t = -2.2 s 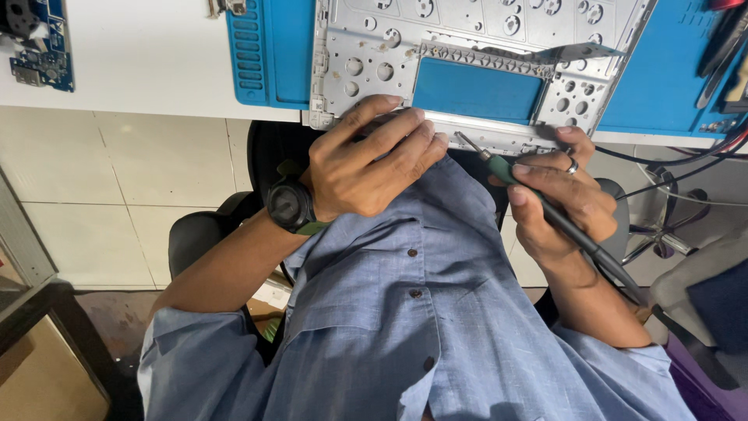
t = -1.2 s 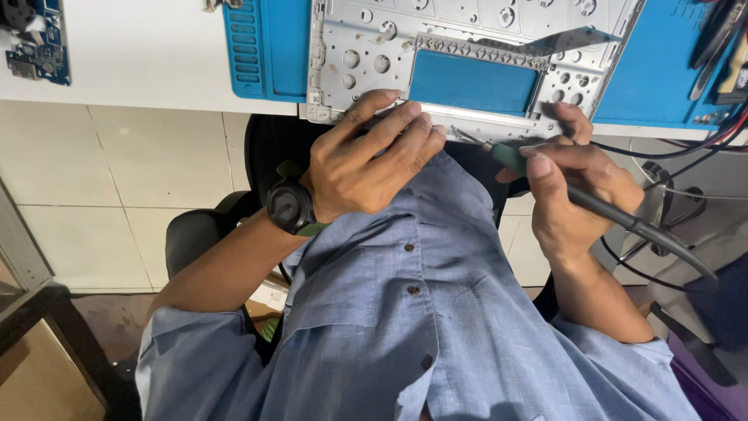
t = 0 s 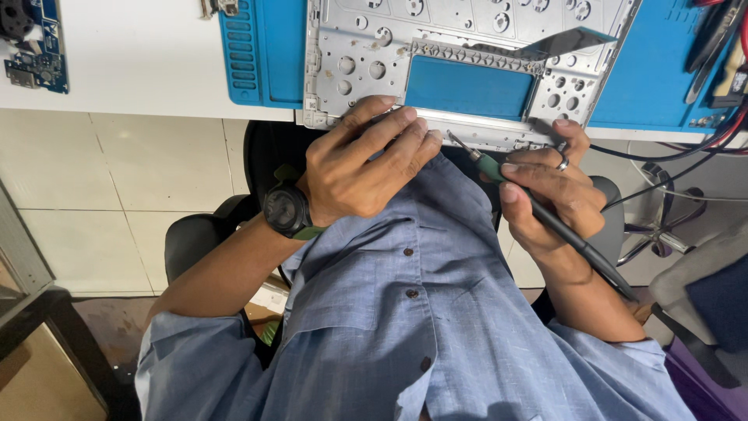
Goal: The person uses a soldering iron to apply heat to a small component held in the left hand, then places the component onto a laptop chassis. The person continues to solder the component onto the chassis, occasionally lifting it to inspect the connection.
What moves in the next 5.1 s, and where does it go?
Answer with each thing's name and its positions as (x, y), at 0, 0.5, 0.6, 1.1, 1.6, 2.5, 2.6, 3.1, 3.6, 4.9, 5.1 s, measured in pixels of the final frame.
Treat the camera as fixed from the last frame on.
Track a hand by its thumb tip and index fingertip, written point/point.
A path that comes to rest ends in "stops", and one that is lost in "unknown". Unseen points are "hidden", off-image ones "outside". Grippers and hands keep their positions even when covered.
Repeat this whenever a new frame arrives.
green-handled soldering iron: (528, 201) (528, 201) (526, 200) (526, 200) (532, 200) (557, 195) (550, 195) (528, 198) (527, 198) (517, 203) (513, 204)
right hand: (505, 182)/(510, 179) (504, 180)/(507, 174) (501, 180)/(504, 174) (508, 180)/(509, 175) (508, 179)/(511, 175) (516, 170)/(524, 154) (507, 175)/(519, 160) (494, 188)/(502, 180) (491, 185)/(501, 181) (485, 187)/(490, 182) (487, 186)/(493, 186)

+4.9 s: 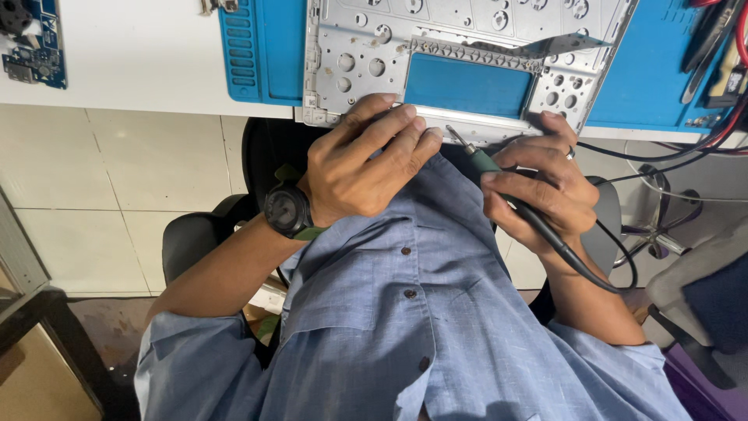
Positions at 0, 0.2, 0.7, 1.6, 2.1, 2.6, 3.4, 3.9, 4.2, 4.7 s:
left hand: (431, 120)/(431, 134) (432, 121)/(431, 135) (431, 124)/(433, 133) (433, 123)/(433, 131) (432, 125)/(435, 131) (433, 123)/(435, 130) (433, 127)/(436, 133) (434, 128)/(437, 133) (433, 135)/(438, 131) (433, 137)/(438, 132)
right hand: (484, 186)/(488, 181) (486, 184)/(492, 184) (504, 189)/(506, 188) (500, 189)/(501, 188) (501, 185)/(504, 188) (500, 184)/(505, 186) (498, 185)/(503, 186) (493, 182)/(499, 183) (496, 181)/(500, 182) (482, 195)/(488, 185)

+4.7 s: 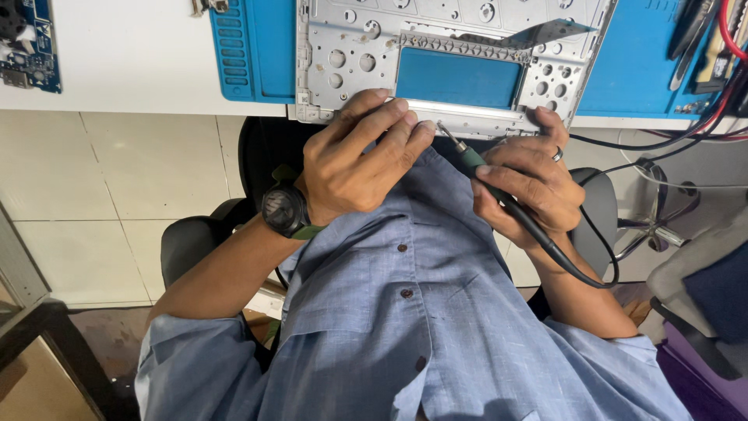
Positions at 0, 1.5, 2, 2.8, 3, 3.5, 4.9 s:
green-handled soldering iron: (503, 194) (504, 194) (505, 193) (505, 194) (505, 194) (590, 202) (633, 202)
small metal hinge bracket: (208, 7) (208, 7) (208, 7) (208, 7) (208, 7) (208, 7) outside
left hand: (424, 130)/(429, 125) (425, 124)/(431, 124) (423, 129)/(430, 125) (427, 129)/(429, 126) (429, 126)/(429, 126) (423, 116)/(442, 122) (224, 10)/outside
right hand: (475, 187)/(481, 178) (477, 182)/(482, 175) (475, 182)/(482, 175) (476, 181)/(482, 175) (475, 180)/(483, 176) (571, 188)/(584, 178) (628, 170)/(627, 156)

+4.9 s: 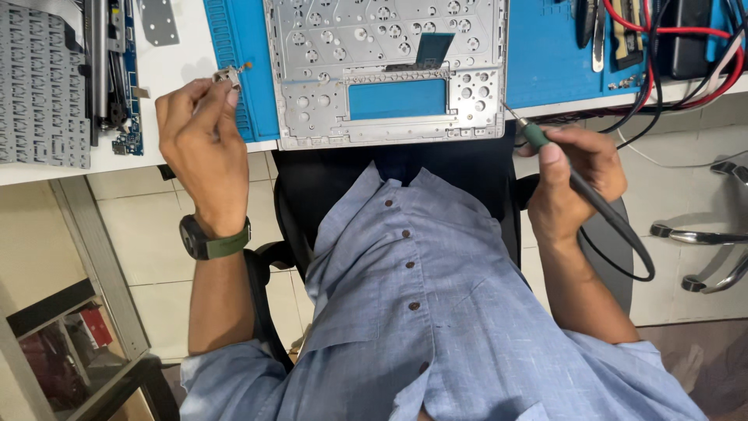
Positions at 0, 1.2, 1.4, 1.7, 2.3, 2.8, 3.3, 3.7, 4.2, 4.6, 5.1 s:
green-handled soldering iron: (570, 175) (497, 208) (495, 211) (488, 216) (507, 221) (543, 226) (504, 254) stops
small metal hinge bracket: (228, 78) (395, 145) (393, 146) (387, 148) (396, 172) (402, 172) (407, 176) (411, 179) (412, 179) stops
left hand: (229, 92)/(228, 78) (394, 162)/(381, 140) (393, 164)/(379, 140) (388, 166)/(374, 144) (386, 172)/(387, 152) (391, 174)/(394, 154) (398, 190)/(378, 178) (403, 192)/(383, 180) (404, 196)/(382, 183) (405, 198)/(384, 186) (409, 199)/(385, 187)
right hand: (550, 147)/(557, 137) (472, 205)/(480, 189) (466, 208)/(476, 192) (462, 211)/(471, 197) (480, 218)/(483, 207) (513, 224)/(519, 208) (478, 251)/(493, 229) (477, 257)/(491, 235) stops

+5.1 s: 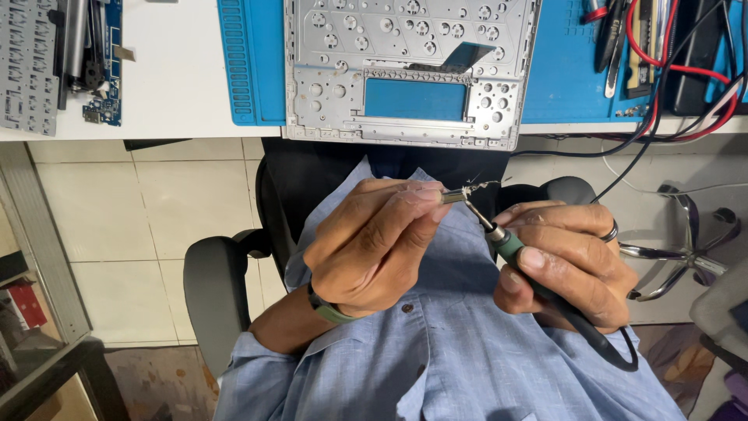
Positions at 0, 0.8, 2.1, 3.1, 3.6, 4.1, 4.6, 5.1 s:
green-handled soldering iron: (536, 278) (537, 278) (540, 278) (535, 274) (533, 274) (549, 268) (598, 162) (448, 187)
small metal hinge bracket: (462, 193) (462, 194) (462, 196) (460, 194) (460, 191) (473, 192) (214, 45) (208, 53)
left hand: (442, 207)/(424, 194) (443, 208)/(425, 193) (443, 210)/(426, 199) (442, 209)/(426, 197) (439, 209)/(426, 198) (432, 200)/(432, 189) (225, 68)/(222, 52) (352, 138)/(358, 134)
right hand: (508, 274)/(530, 255) (507, 271)/(529, 254) (509, 272)/(531, 255) (505, 269)/(528, 250) (501, 269)/(525, 248) (525, 264)/(546, 251) (577, 159)/(598, 134) (418, 177)/(423, 166)

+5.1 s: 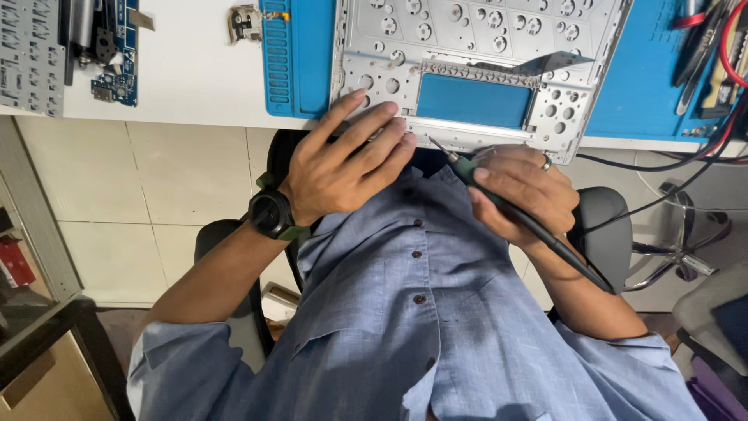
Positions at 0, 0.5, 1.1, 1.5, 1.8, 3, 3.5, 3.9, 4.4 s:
green-handled soldering iron: (505, 202) (485, 197) (513, 187) (515, 193) (520, 192) (494, 202) (485, 206) (487, 205) (495, 201)
left hand: (404, 140)/(413, 137) (409, 138)/(416, 138) (408, 134)/(415, 138) (420, 138)/(407, 132) stops
right hand: (471, 187)/(478, 176) (462, 187)/(466, 177) (470, 175)/(477, 162) (467, 168)/(478, 161) (471, 168)/(479, 155) (463, 183)/(475, 174) (458, 186)/(470, 180) (459, 187)/(472, 181) (461, 183)/(475, 174)

